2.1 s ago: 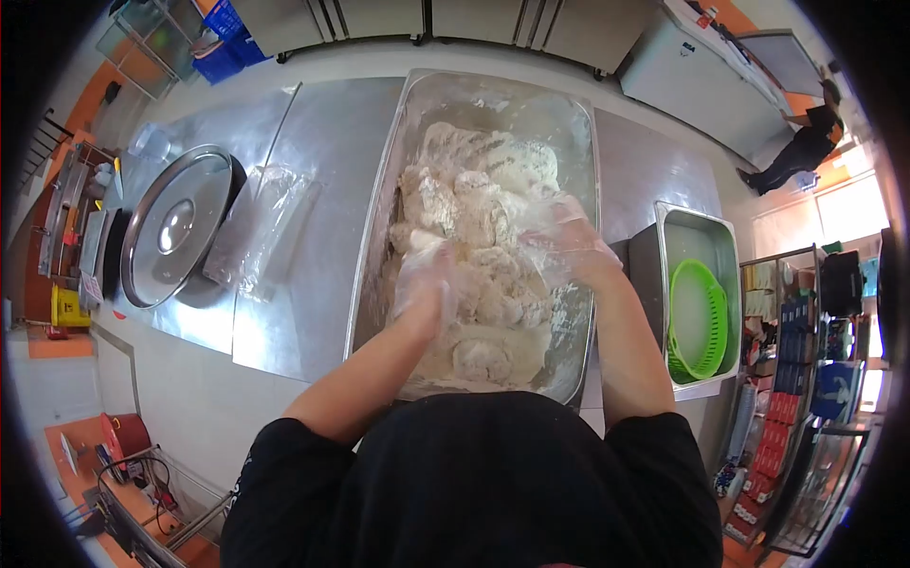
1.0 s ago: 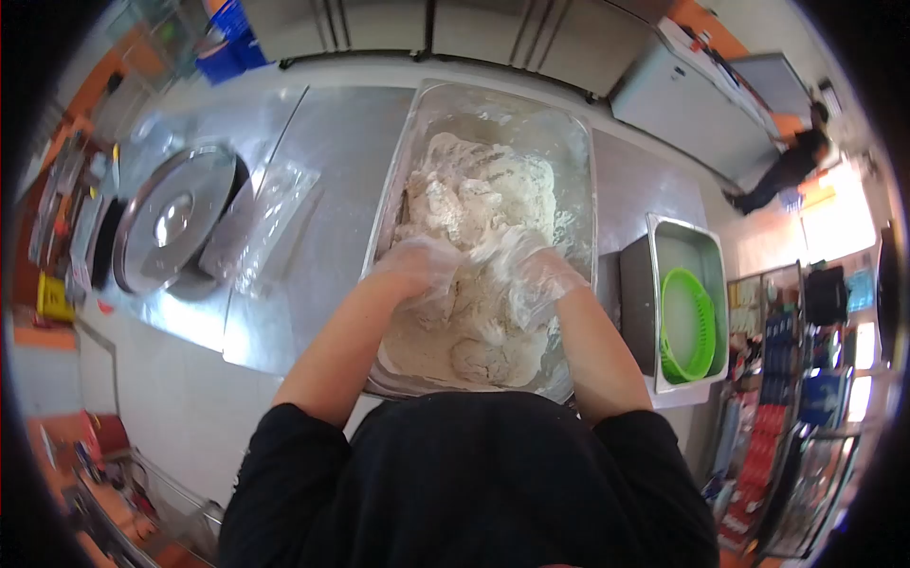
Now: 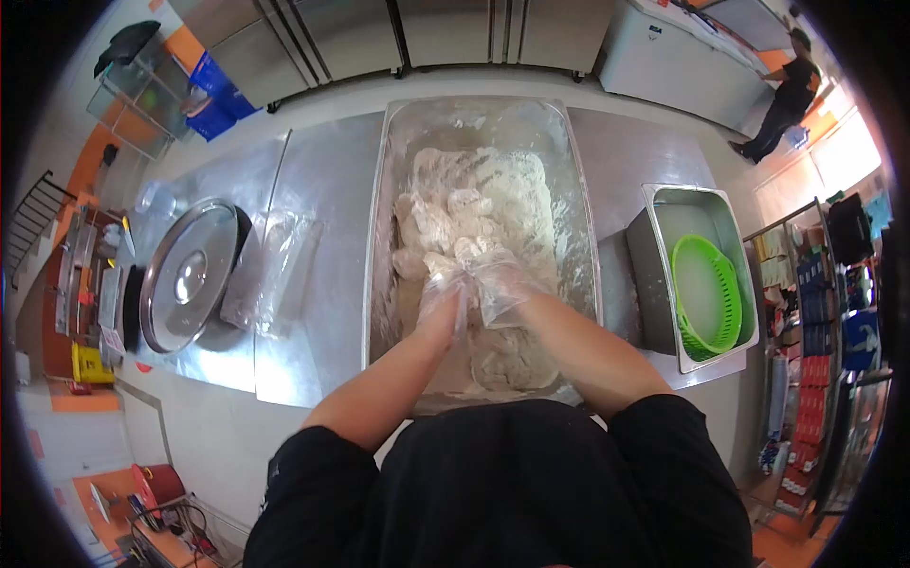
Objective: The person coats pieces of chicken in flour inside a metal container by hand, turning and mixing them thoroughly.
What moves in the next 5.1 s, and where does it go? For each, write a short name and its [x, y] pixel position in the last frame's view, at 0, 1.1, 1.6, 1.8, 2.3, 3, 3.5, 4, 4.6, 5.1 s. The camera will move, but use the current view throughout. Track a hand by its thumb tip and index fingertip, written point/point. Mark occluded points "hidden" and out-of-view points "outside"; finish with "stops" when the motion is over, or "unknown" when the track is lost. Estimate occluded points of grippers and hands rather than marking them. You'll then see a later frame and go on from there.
pile of flour-coated chicken pieces: [455, 248] [468, 269] [464, 249] [473, 241] [461, 235] [466, 248] [460, 277] [491, 297] [507, 290] [471, 236]
left hand: [454, 271]/[455, 267] [448, 294]/[462, 297] [447, 262]/[466, 267] [414, 233]/[436, 240] [428, 245]/[452, 241] [411, 273]/[422, 280] [408, 259]/[425, 260] [427, 303]/[441, 304] [454, 294]/[473, 298] [449, 240]/[467, 241]
right hand: [463, 251]/[471, 250] [526, 278]/[527, 271] [486, 284]/[483, 279] [504, 215]/[505, 217] [463, 244]/[465, 246] [448, 193]/[461, 191] [450, 286]/[448, 273] [574, 294]/[577, 281] [490, 371]/[490, 372] [472, 255]/[478, 238]

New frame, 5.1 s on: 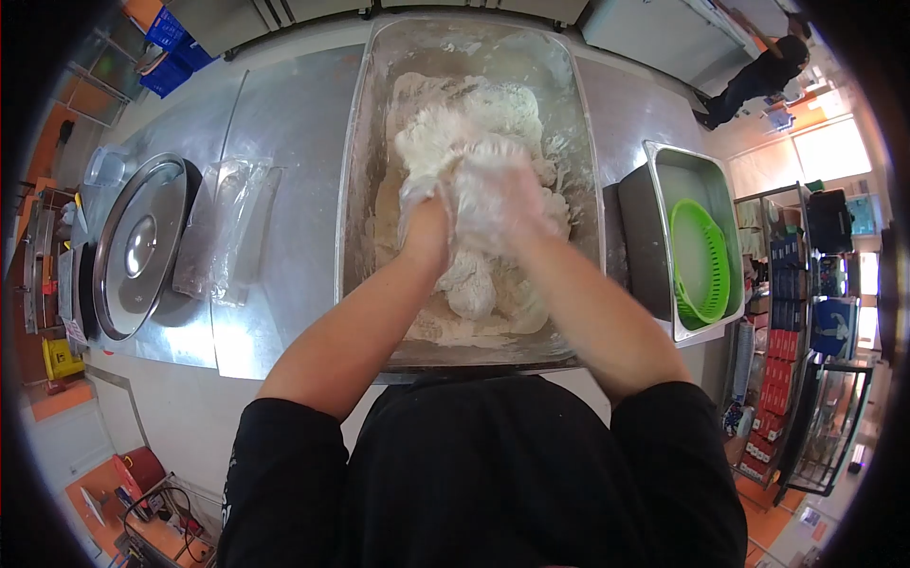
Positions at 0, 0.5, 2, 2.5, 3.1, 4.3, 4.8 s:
pile of flour-coated chicken pieces: [462, 177] [479, 194] [484, 198] [478, 190] [496, 216] [486, 217] [493, 201]
left hand: [434, 181]/[453, 183] [459, 215]/[480, 218] [472, 242]/[459, 222] [448, 195]/[471, 197] [419, 207]/[427, 212] [433, 185]/[458, 166] [433, 187]/[445, 175]
right hand: [466, 200]/[472, 180] [485, 197]/[486, 191] [515, 168]/[517, 137] [470, 212]/[458, 201] [518, 174]/[516, 174] [493, 243]/[486, 248] [472, 265]/[460, 248]

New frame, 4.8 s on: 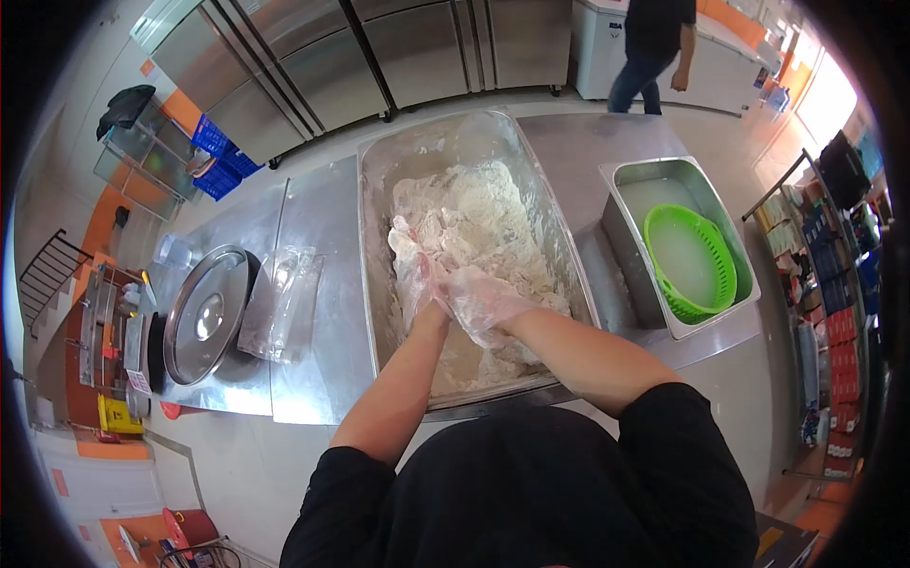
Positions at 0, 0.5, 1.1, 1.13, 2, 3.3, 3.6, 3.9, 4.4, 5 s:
pile of flour-coated chicken pieces: [462, 253] [472, 266] [475, 282] [472, 282] [482, 306] [474, 277] [472, 264] [457, 236] [462, 241] [453, 247]
left hand: [415, 251]/[430, 243] [456, 260]/[451, 249] [450, 314]/[446, 310] [452, 318]/[449, 316] [481, 357]/[487, 349] [469, 385]/[464, 377] [479, 337]/[476, 326] [451, 259]/[432, 261] [452, 278]/[435, 272] [431, 264]/[421, 263]
right hand: [448, 302]/[442, 293] [467, 317]/[459, 310] [504, 250]/[509, 253] [507, 227]/[513, 231] [536, 307]/[538, 305] [515, 377]/[517, 373] [469, 351]/[467, 351] [497, 277]/[494, 270] [498, 216]/[505, 208] [489, 208]/[485, 203]

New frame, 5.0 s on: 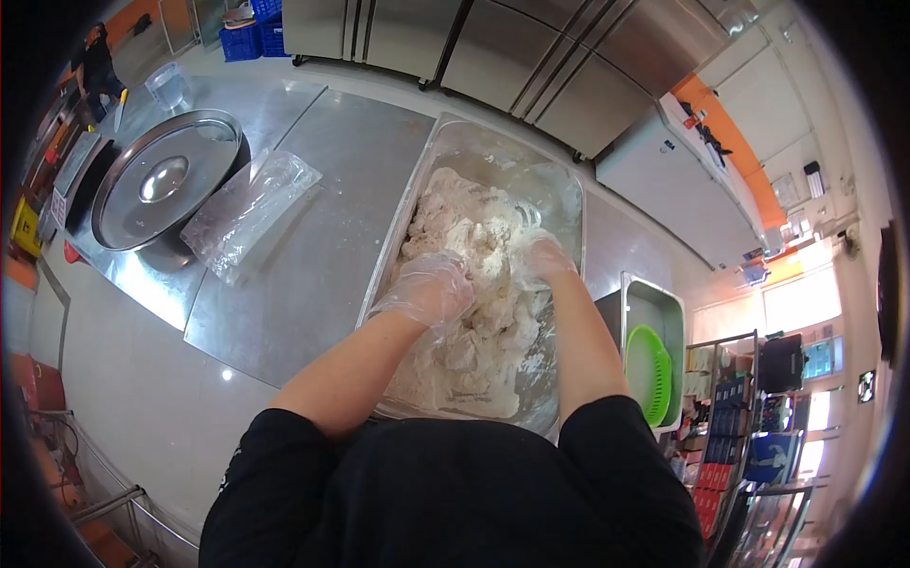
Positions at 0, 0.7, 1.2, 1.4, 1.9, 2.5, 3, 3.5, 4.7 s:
pile of flour-coated chicken pieces: [481, 270] [480, 268] [488, 274] [487, 272] [498, 285] [498, 291] [483, 300] [487, 315] [463, 317]
left hand: [474, 283]/[455, 272] [486, 270]/[463, 233] [457, 282]/[470, 254] [434, 269]/[457, 244] [490, 315]/[498, 285] [490, 285]/[491, 278] [467, 307]/[463, 290] [451, 340]/[449, 328] [420, 327]/[426, 310]
right hand: [522, 250]/[518, 242] [497, 252]/[488, 248] [500, 275]/[491, 266] [501, 284]/[494, 275] [514, 278]/[507, 266] [517, 286]/[501, 287] [495, 330]/[492, 307] [505, 322]/[517, 288] [403, 395]/[395, 383]

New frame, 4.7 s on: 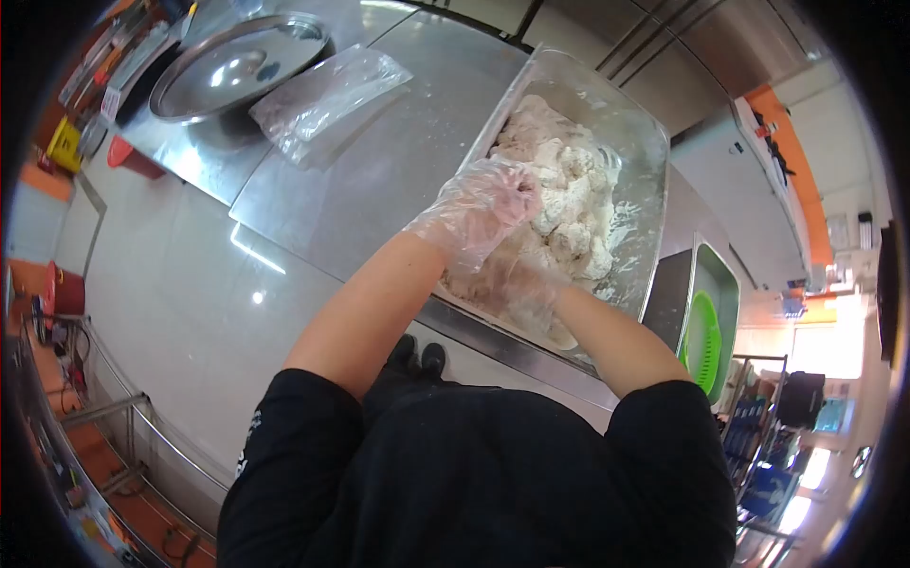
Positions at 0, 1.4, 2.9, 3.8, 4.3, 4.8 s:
pile of flour-coated chicken pieces: [557, 213] [572, 209] [573, 209] [568, 205] [579, 202] [576, 208]
left hand: [515, 207]/[523, 193] [539, 208]/[528, 194] stops
right hand: [477, 286]/[467, 275] [478, 268]/[470, 260] [461, 269]/[455, 256] [472, 260]/[464, 244] [494, 284]/[493, 278] [557, 323]/[560, 315]

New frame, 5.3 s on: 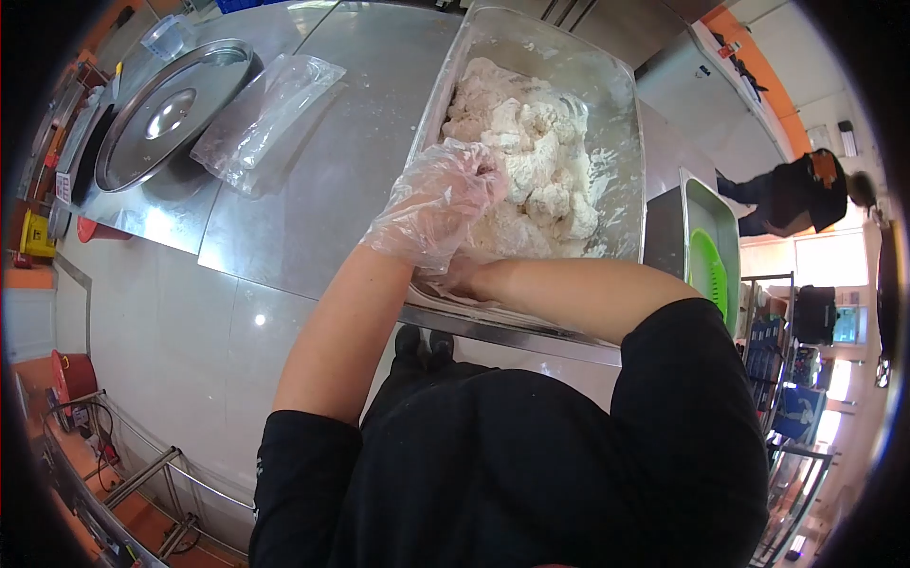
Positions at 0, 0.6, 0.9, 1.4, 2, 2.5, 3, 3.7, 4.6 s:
pile of flour-coated chicken pieces: [529, 177] [541, 174] [544, 172] [558, 160] [566, 167] [540, 157] [566, 131] [534, 141] [543, 138]
left hand: [489, 185]/[485, 174] [496, 182]/[487, 173] [497, 185]/[488, 170] [508, 191]/[492, 180] [510, 209]/[502, 189] [494, 166]/[476, 165] [558, 136]/[536, 121] [513, 142]/[496, 161] [527, 127]/[502, 144]
right hand: [423, 281]/[412, 266] [435, 255]/[417, 230] [444, 279]/[430, 256] [500, 220]/[497, 206] [595, 164]/[588, 162] [559, 172]/[555, 163] [568, 138]/[553, 129] [528, 137]/[514, 143] [531, 118]/[527, 114]

